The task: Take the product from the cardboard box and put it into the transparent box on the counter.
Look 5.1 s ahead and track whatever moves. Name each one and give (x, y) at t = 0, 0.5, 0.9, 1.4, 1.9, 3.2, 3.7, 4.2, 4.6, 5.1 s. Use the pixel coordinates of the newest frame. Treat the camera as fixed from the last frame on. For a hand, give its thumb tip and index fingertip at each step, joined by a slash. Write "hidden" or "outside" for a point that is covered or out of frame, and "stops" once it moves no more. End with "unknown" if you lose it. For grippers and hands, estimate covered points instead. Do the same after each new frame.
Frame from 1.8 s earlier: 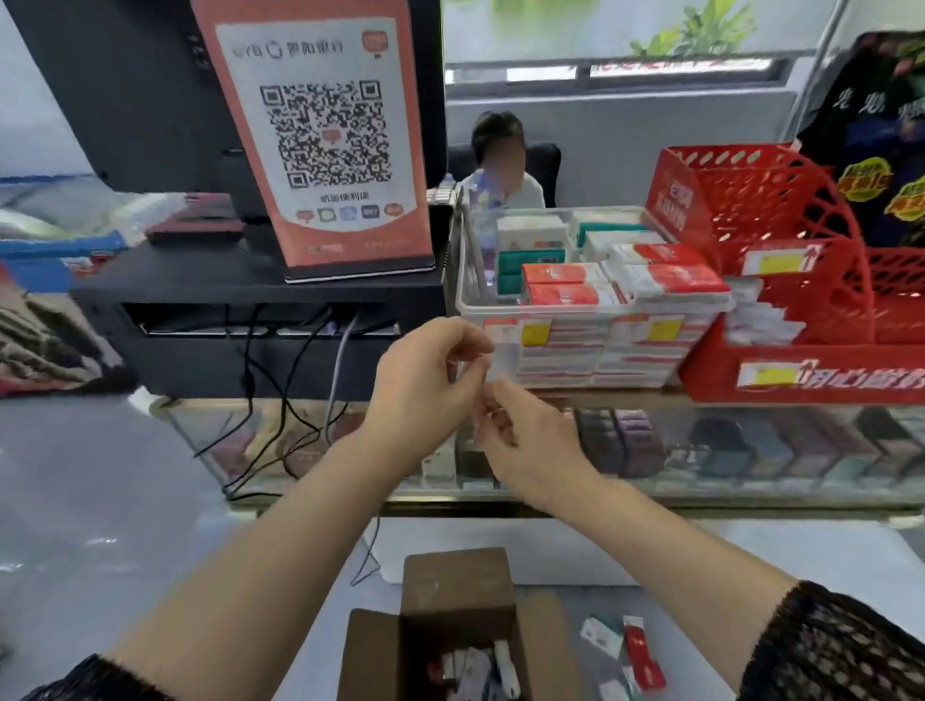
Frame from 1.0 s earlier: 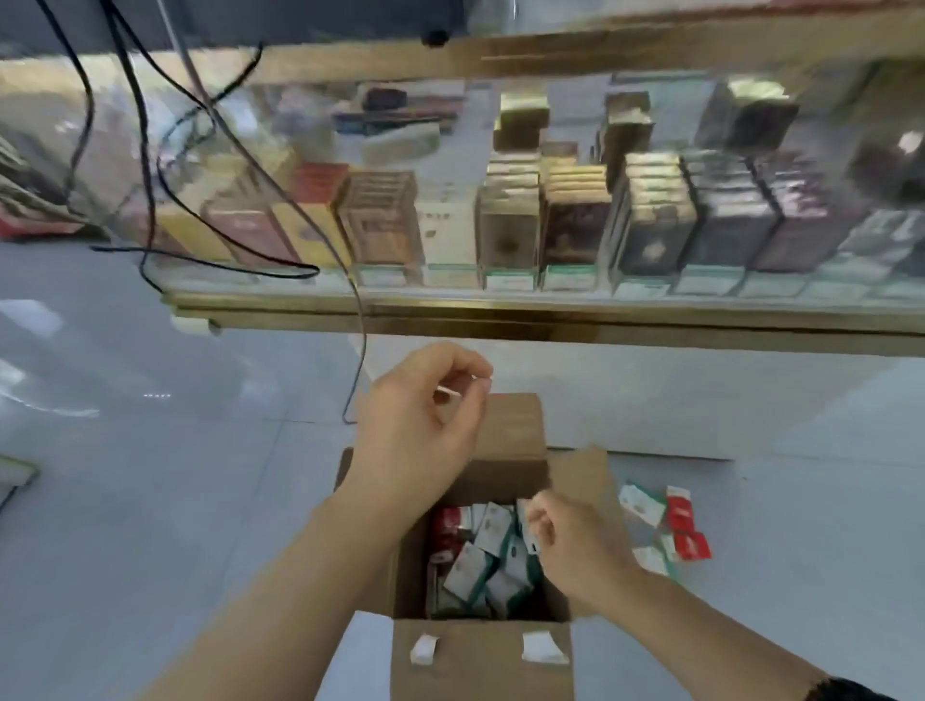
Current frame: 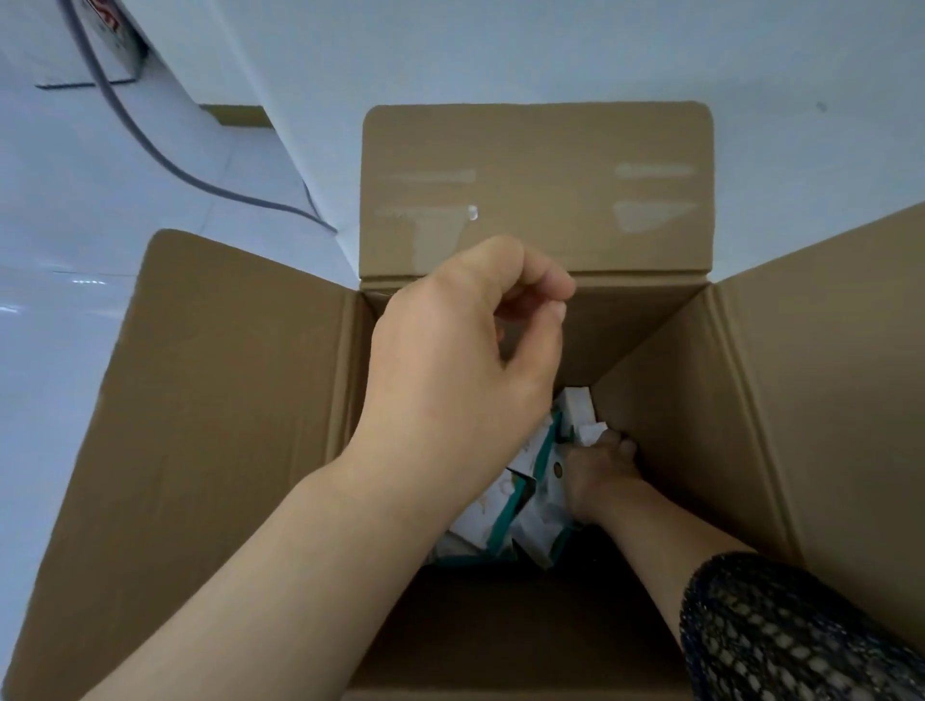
white and teal tissue pack: (564, 470) (552, 468) (651, 369) hidden hidden hidden hidden hidden hidden hidden
left hand: (562, 303)/(580, 286) (531, 304)/(552, 290) (481, 279)/(515, 260) unknown
right hand: (568, 492)/(566, 448) (564, 495)/(583, 475) (572, 419)/(550, 413) unknown

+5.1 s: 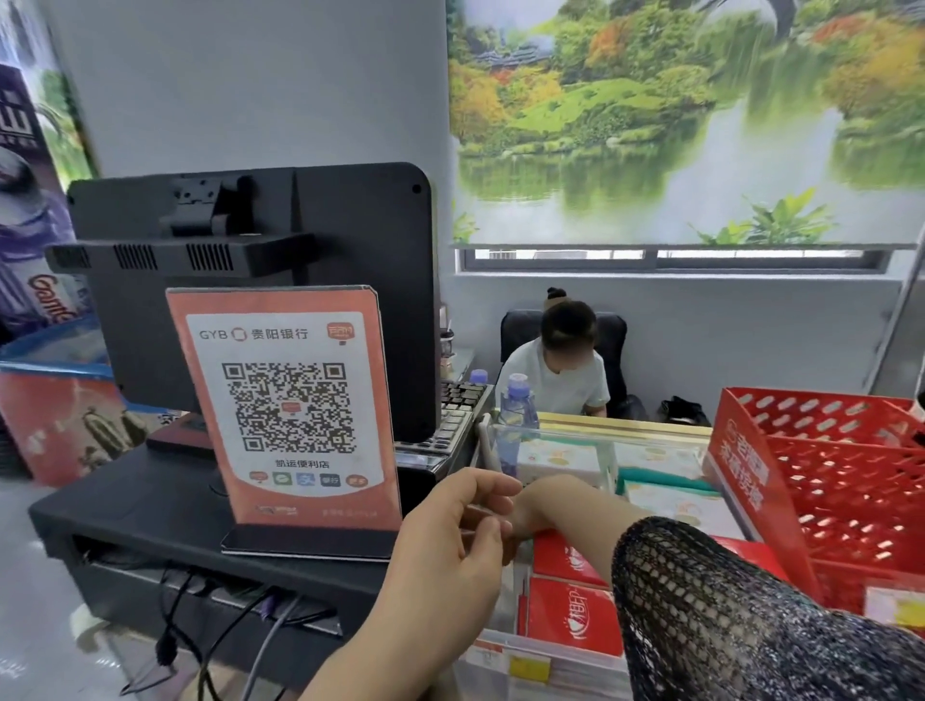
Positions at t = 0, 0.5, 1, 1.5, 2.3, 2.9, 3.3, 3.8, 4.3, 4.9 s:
left hand: (490, 517)/(526, 492) (491, 501)/(525, 479) (485, 505)/(515, 482) (481, 511)/(508, 486) (492, 520)/(518, 495) (448, 614)/(486, 610) outside outside outside outside
right hand: (498, 525)/(508, 529) (484, 501)/(511, 513) (503, 526)/(532, 498) (500, 534)/(541, 526) (510, 509)/(535, 509) (506, 517)/(478, 523) outside outside outside outside

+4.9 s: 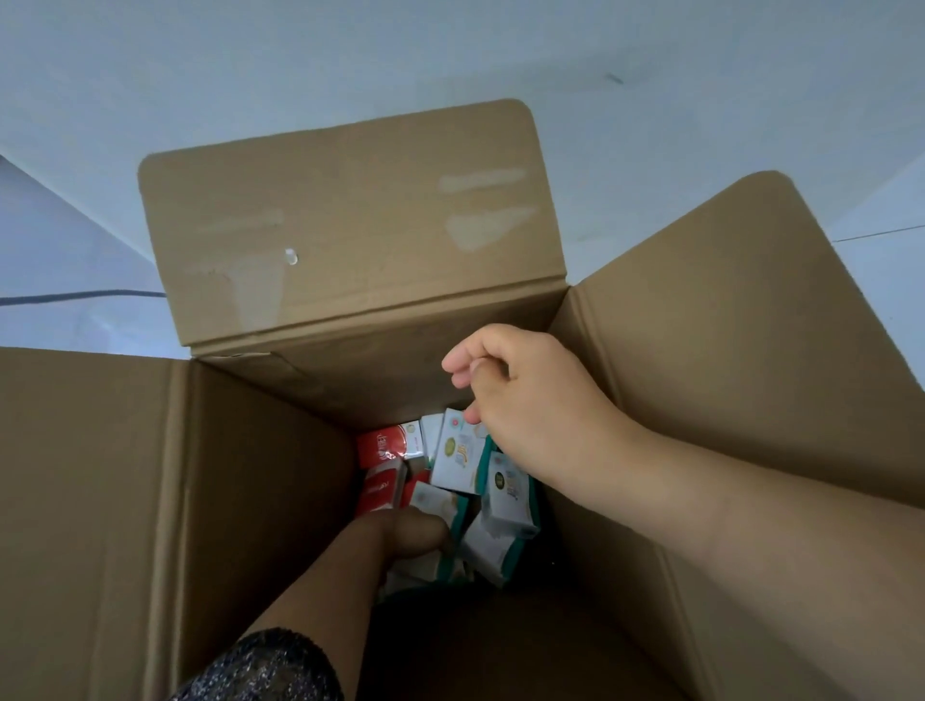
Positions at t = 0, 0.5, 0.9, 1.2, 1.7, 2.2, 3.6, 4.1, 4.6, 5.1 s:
white and teal tissue pack: (434, 529) (454, 540) (431, 537) (355, 526) hidden hidden hidden hidden hidden hidden
left hand: (451, 545)/(440, 532) (476, 538)/(471, 526) unknown
right hand: (478, 359)/(435, 363) (471, 363)/(434, 369) (467, 358)/(421, 367) (394, 228)/(276, 263) unknown

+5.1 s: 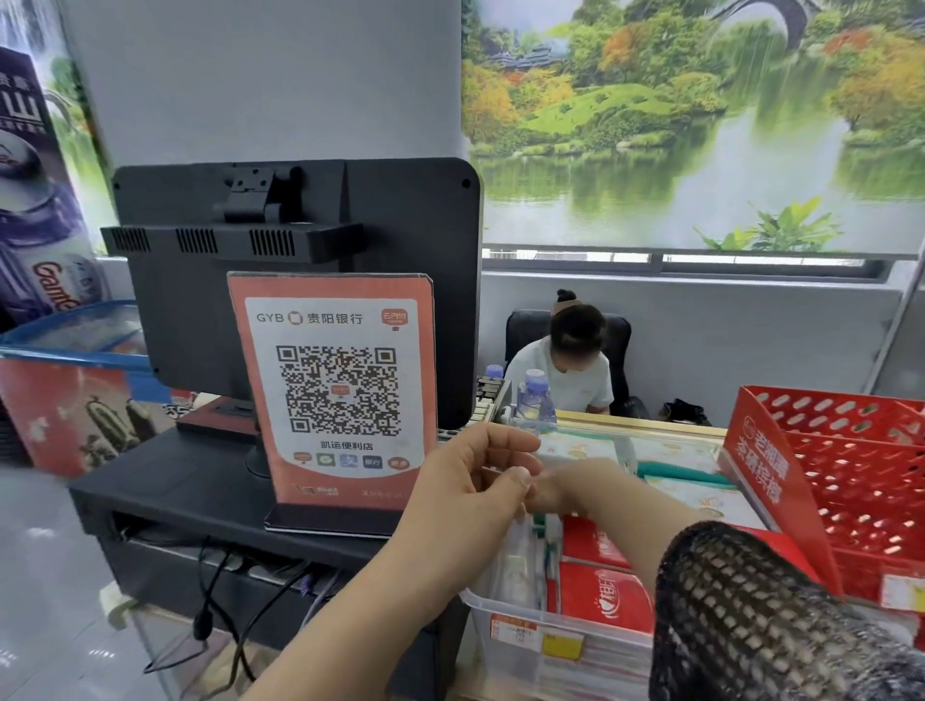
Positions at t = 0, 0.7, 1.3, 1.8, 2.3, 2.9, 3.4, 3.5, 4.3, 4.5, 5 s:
left hand: (521, 470)/(546, 446) (466, 507)/(488, 481) outside outside outside outside outside outside outside outside outside/(511, 631)
right hand: (515, 500)/(527, 499) (558, 429)/(527, 433) outside outside outside outside outside outside outside outside outside/(527, 680)

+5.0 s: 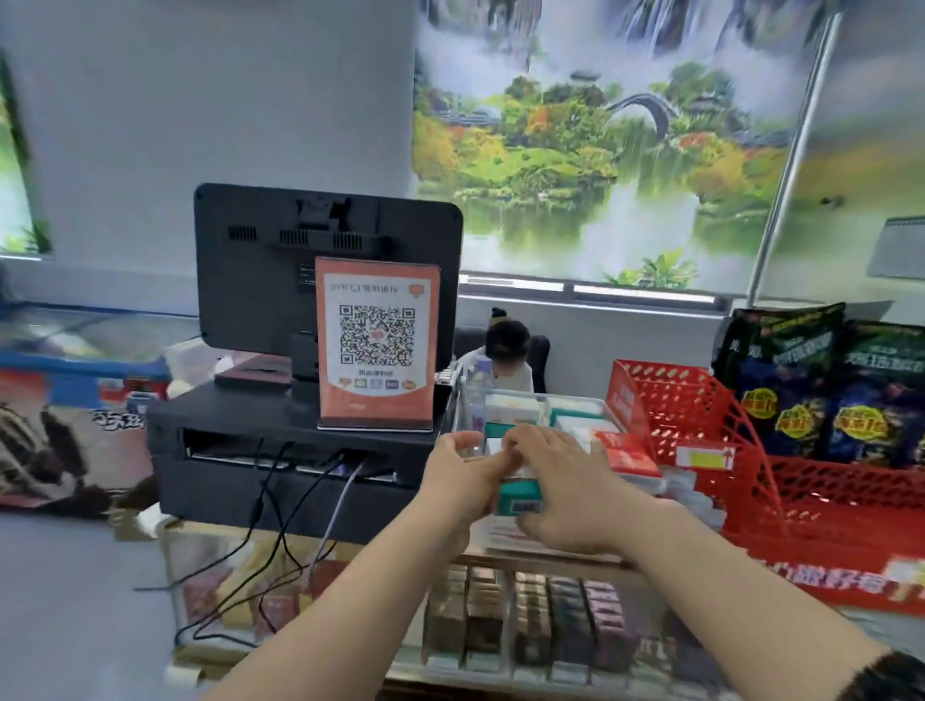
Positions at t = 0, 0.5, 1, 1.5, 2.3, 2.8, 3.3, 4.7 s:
white and teal tissue pack: (517, 484) (512, 352) (497, 383) (500, 413) hidden hidden hidden hidden
left hand: (527, 446)/(489, 432) (473, 374)/(465, 361) (469, 394)/(468, 380) (484, 398)/(487, 385) (484, 384)/(488, 371) (487, 390)/(492, 376) (477, 457)/(484, 445) unknown
right hand: (517, 513)/(499, 439) (517, 380)/(492, 339) (490, 408)/(477, 383) (492, 427)/(477, 421) (482, 438)/(481, 433) (493, 375)/(483, 378) (488, 448)/(479, 440) unknown

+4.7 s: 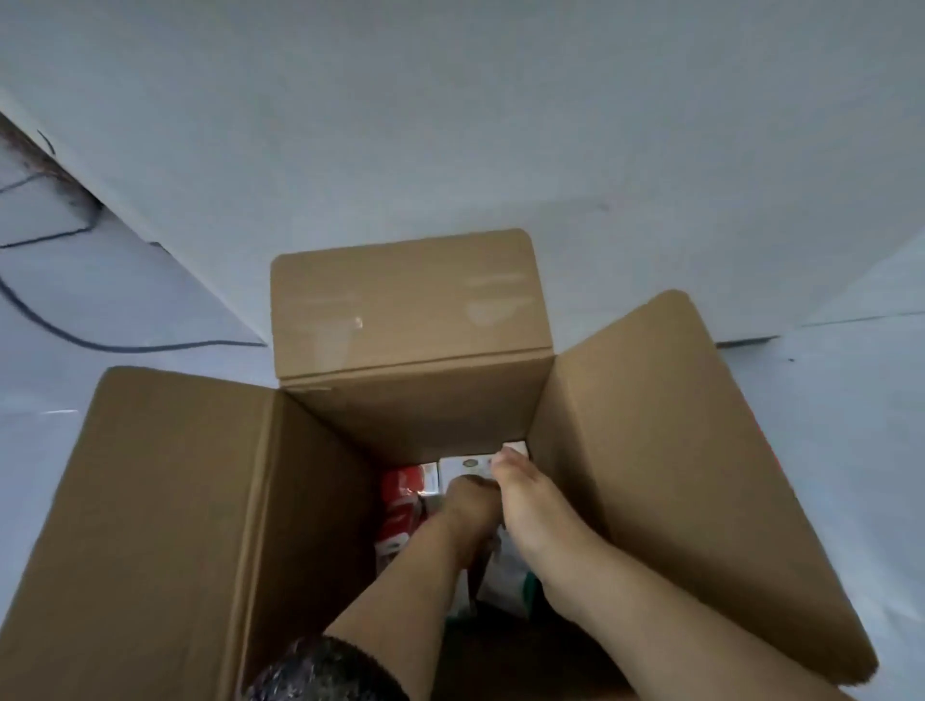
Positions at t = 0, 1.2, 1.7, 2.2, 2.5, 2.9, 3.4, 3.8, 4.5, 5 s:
white and teal tissue pack: (507, 549) hidden hidden (384, 393) hidden hidden hidden hidden hidden hidden

